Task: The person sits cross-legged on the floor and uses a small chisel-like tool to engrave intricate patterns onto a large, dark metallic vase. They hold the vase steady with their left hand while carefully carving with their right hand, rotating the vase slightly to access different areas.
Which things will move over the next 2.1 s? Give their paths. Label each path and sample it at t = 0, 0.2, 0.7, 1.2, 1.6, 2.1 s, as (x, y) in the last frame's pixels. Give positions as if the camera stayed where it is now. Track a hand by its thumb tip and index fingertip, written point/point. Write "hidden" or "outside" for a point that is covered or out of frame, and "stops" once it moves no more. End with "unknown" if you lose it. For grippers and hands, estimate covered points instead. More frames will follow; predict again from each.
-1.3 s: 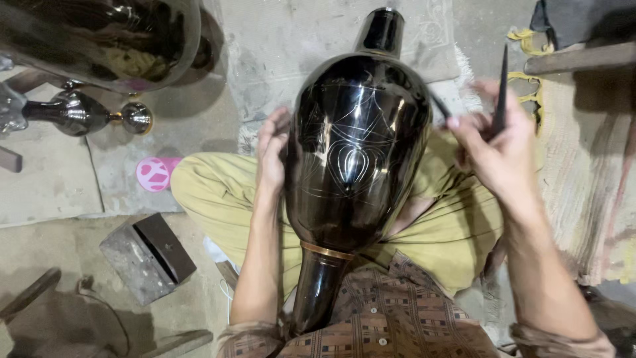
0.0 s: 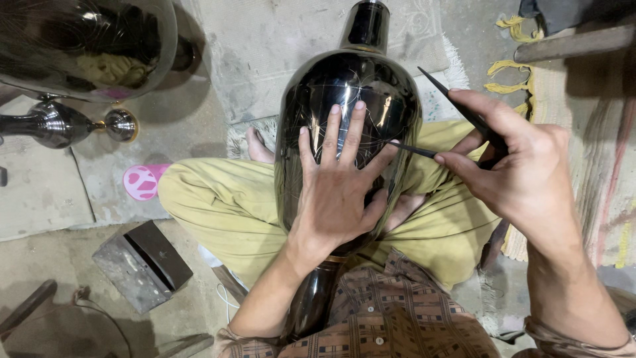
black metal divider compass: (484, 128) (483, 129) (481, 131) (481, 132) (472, 121) (463, 116)
right hand: (442, 153)/(453, 98) (442, 154)/(451, 97) (441, 154)/(451, 98) (442, 155)/(449, 100) (442, 153)/(443, 89) (435, 153)/(431, 85)

